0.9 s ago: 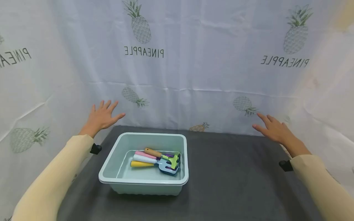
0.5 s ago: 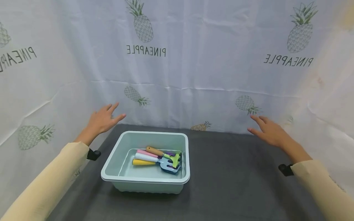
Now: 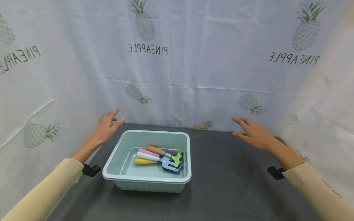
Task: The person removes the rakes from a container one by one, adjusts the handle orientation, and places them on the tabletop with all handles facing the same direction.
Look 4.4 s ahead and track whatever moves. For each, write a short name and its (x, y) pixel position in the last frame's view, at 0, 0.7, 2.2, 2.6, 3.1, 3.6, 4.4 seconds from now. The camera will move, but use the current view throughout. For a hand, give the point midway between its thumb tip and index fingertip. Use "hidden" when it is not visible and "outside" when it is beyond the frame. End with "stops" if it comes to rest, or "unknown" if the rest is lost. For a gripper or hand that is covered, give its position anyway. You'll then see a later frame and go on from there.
left hand: (119, 114) (122, 129) (121, 134) stops
right hand: (233, 127) (208, 129) (154, 134) (152, 141) (150, 147) (152, 149) (152, 152)

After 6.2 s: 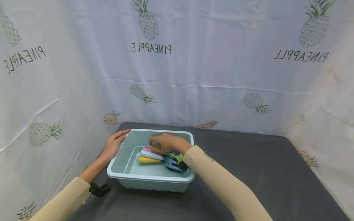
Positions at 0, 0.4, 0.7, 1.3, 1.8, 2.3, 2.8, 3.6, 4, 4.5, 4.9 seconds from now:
green rake with wooden handle: (169, 153) (167, 152) (166, 152) (165, 143) (175, 138) (193, 135) (213, 136) (224, 145) (224, 149) stops
right hand: (151, 149) (150, 150) (150, 148) (149, 140) (158, 134) (176, 131) (197, 132) (214, 143) (215, 146) (216, 148) (216, 149)

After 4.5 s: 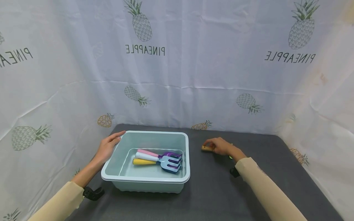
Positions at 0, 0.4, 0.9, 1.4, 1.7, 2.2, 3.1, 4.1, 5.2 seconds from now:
right hand: (211, 149) (211, 150) (211, 150) (211, 142) (209, 134) (200, 125) (178, 131) (145, 144) (144, 155)

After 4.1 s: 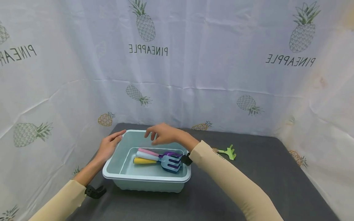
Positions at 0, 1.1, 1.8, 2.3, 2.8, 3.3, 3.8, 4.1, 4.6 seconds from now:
right hand: (147, 143) (146, 154) (145, 156) (146, 157) (148, 158) (147, 156) (147, 154) (147, 154) (143, 152)

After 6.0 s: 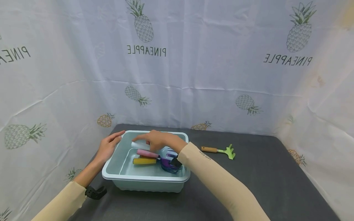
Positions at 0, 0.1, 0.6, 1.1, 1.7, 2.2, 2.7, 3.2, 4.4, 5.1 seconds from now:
light blue garden fork: (157, 150) (156, 148) (158, 143) (167, 138) (184, 136) (194, 138) (207, 139) (221, 146) (228, 167) (226, 168)
right hand: (140, 146) (140, 145) (142, 139) (151, 134) (168, 130) (178, 131) (192, 131) (206, 139) (215, 162) (213, 164)

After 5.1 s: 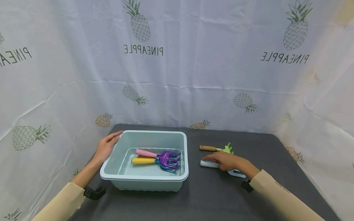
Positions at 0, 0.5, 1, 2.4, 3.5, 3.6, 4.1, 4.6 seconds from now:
right hand: (212, 163) (212, 163) (212, 164) (212, 159) (194, 137) (190, 137) (166, 138) (144, 141)

